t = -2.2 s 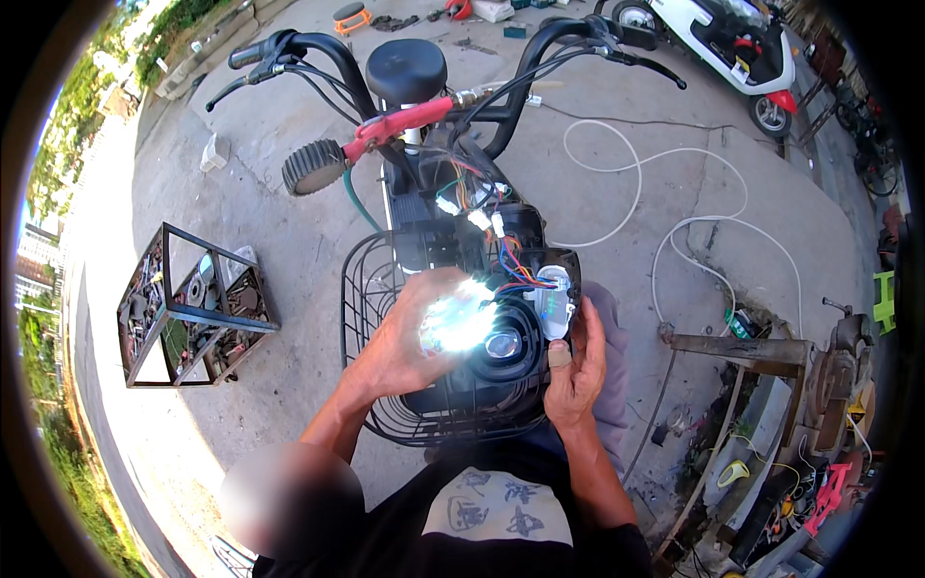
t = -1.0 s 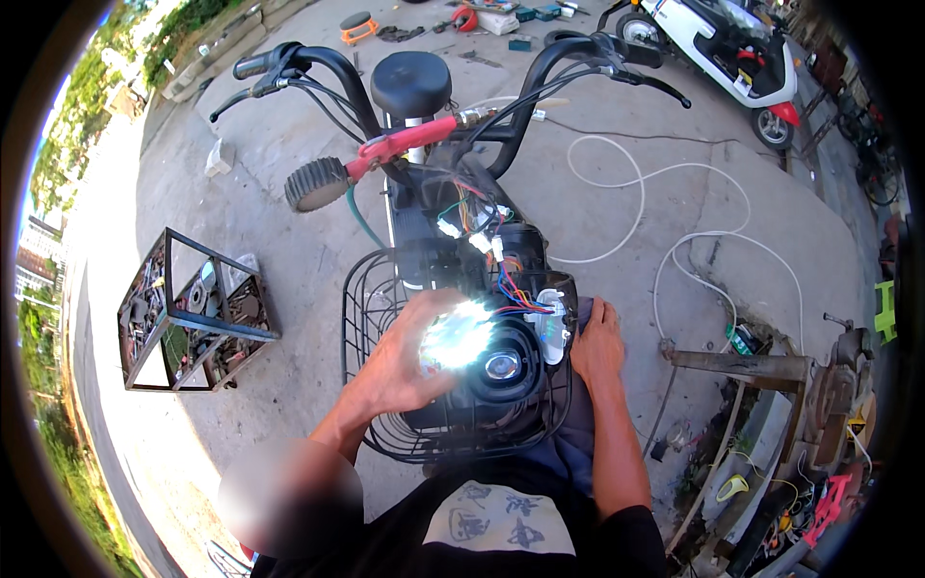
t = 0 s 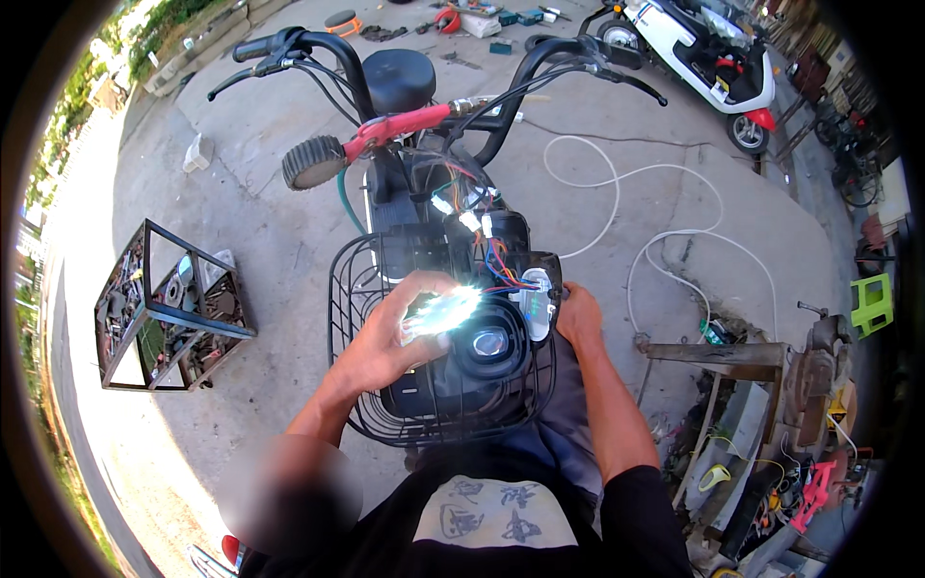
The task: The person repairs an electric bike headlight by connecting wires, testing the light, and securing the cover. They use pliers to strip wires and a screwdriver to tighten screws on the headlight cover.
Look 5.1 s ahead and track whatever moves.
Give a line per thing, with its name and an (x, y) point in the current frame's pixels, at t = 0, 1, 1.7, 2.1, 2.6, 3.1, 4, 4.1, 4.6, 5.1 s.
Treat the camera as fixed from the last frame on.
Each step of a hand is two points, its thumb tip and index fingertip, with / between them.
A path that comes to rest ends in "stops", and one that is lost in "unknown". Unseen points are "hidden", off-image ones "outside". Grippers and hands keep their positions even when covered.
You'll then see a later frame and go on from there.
round LED headlight board: (442, 311) (441, 287) (441, 289) stops
left hand: (446, 345)/(450, 294) (420, 275)/(440, 285) (422, 285)/(439, 287) (424, 285)/(440, 288) (433, 300)/(445, 292) (430, 293)/(439, 285) (426, 300)/(425, 278) (427, 303)/(423, 278) (428, 306)/(416, 282) (426, 306)/(416, 290)

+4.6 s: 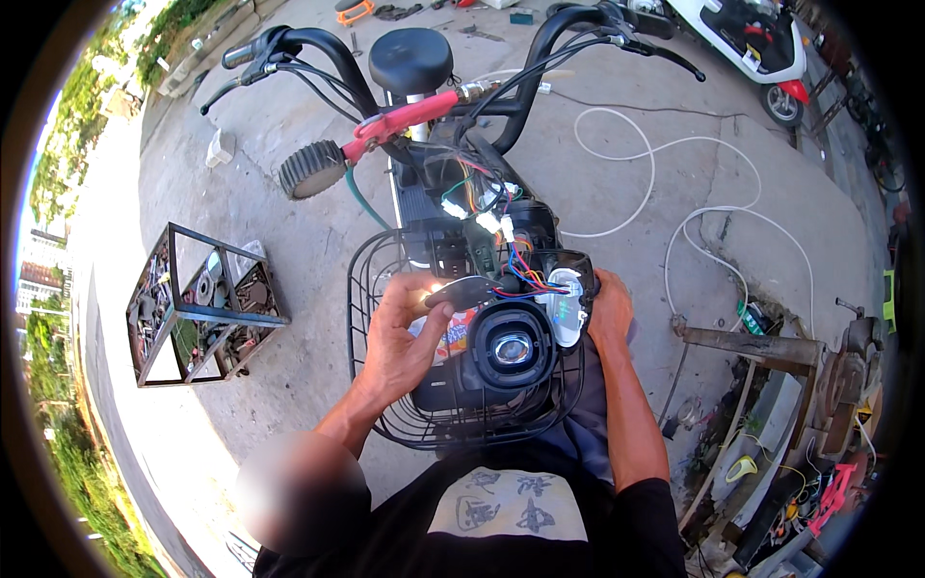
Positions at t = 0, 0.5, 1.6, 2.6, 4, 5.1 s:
round LED headlight board: (461, 293) (461, 296) (467, 308) (474, 306) stops
left hand: (449, 309)/(436, 285) (448, 309)/(436, 294) (443, 326)/(438, 318) (448, 322)/(448, 321) (445, 325)/(453, 318) (448, 331)/(461, 306)
right hand: (583, 281)/(597, 271) (584, 282)/(598, 271) (583, 282)/(598, 272) (615, 282)/(624, 266) (506, 347)/(516, 291) (509, 349)/(516, 292)

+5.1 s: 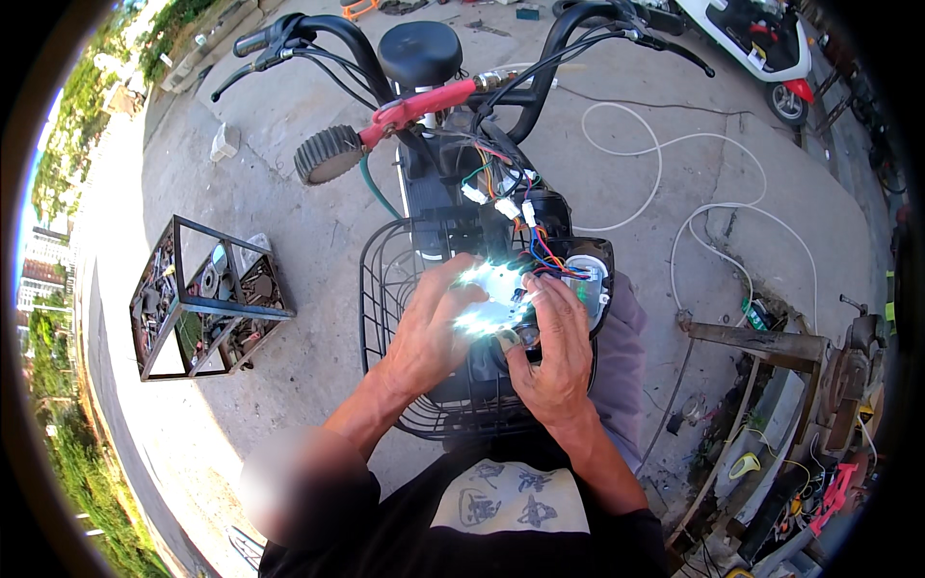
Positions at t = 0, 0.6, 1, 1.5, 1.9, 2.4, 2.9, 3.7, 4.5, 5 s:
left hand: (462, 320)/(477, 293) (461, 320)/(479, 287) (468, 319)/(481, 289) (470, 322)/(485, 289) (469, 326)/(487, 289) (478, 331)/(492, 288) (478, 329)/(489, 283) (484, 334)/(487, 282) (480, 321)/(478, 275) (481, 321)/(484, 277)
right hand: (523, 338)/(533, 279) (512, 338)/(535, 279) (509, 338)/(535, 277) (513, 337)/(535, 279) (516, 336)/(538, 279) (519, 336)/(540, 276) (495, 334)/(520, 268) (488, 329)/(519, 257) (477, 364)/(533, 278) (485, 363)/(539, 292)

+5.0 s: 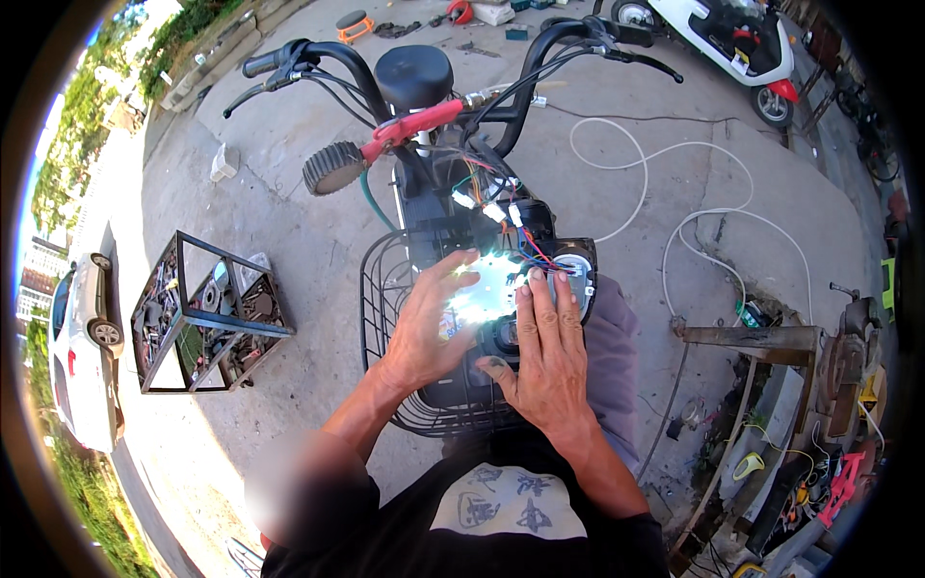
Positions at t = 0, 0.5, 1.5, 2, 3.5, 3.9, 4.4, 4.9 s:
round LED headlight board: (486, 288) (485, 288) (483, 297) (481, 296) (470, 276) (471, 282) (480, 296) (463, 294)
left hand: (474, 321)/(474, 277) (473, 321)/(475, 278) (473, 329)/(471, 292) (472, 323)/(467, 289) (451, 279)/(445, 284) (462, 292)/(449, 289) (477, 298)/(481, 262) (462, 275)/(466, 269)
right hand: (478, 358)/(526, 291) (480, 354)/(518, 288) (513, 343)/(534, 302) (528, 335)/(536, 301) (528, 289)/(529, 285) (528, 289)/(527, 282) (537, 293)/(527, 283) (511, 287)/(521, 280)

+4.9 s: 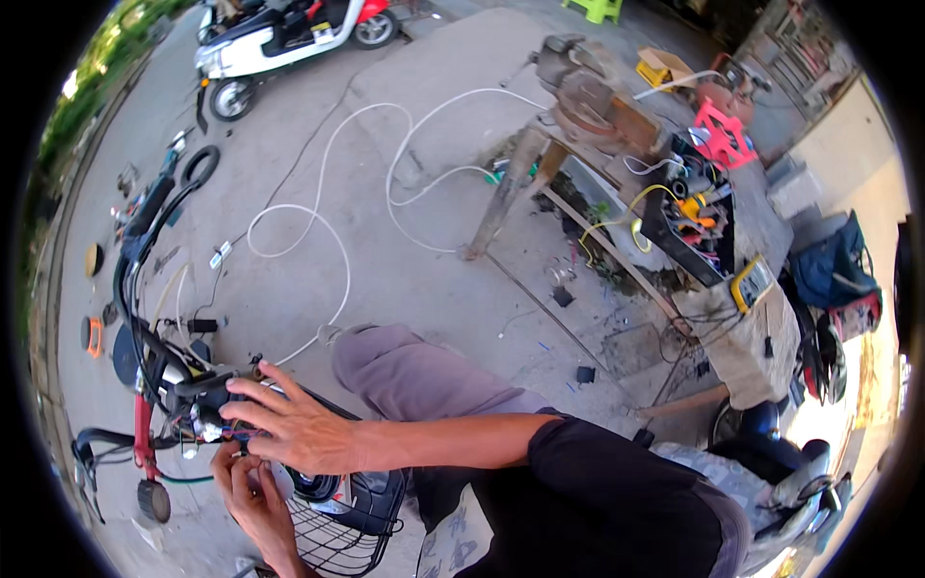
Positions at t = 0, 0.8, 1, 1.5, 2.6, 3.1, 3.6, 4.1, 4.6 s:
left hand: (258, 470)/(254, 466) (268, 461)/(262, 460) (274, 465)/(266, 460) (271, 461)/(266, 456) stops
right hand: (269, 453)/(265, 446) (719, 252)/(733, 241) (727, 234)/(738, 230) (718, 227)/(728, 232) (723, 241)/(726, 231) (722, 244)/(721, 232) (690, 214)/(693, 184) (697, 202)/(700, 178) (683, 229)/(683, 222)

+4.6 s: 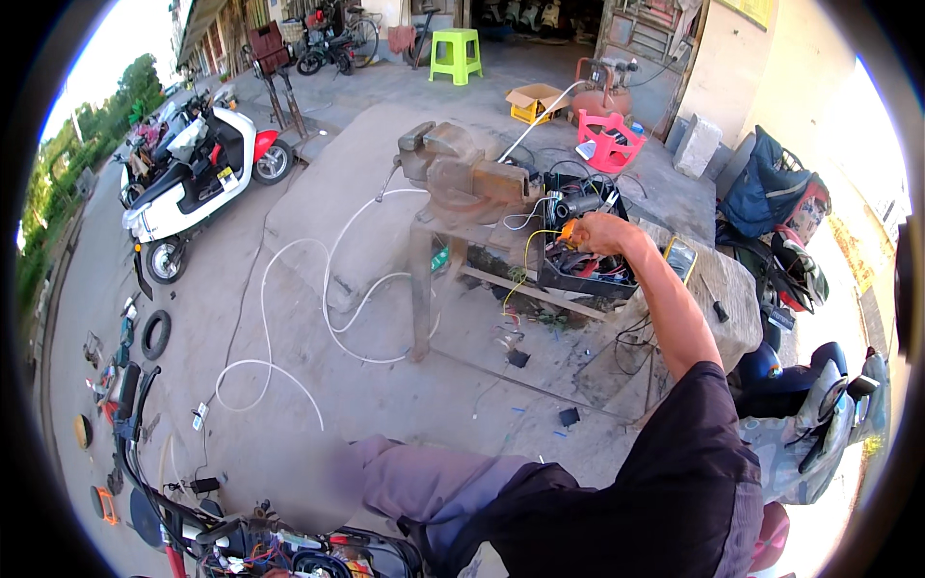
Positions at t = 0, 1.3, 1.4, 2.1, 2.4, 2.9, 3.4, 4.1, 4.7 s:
orange-handled wire stripper pliers: (572, 233) (532, 236) (415, 405) outside outside outside outside stops
right hand: (580, 252)/(579, 245) (578, 187)/(568, 188) (518, 271)/(488, 278) (373, 570)/(338, 544) (367, 570)/(326, 545) (361, 570)/(320, 547) (355, 573)/(309, 550) stops

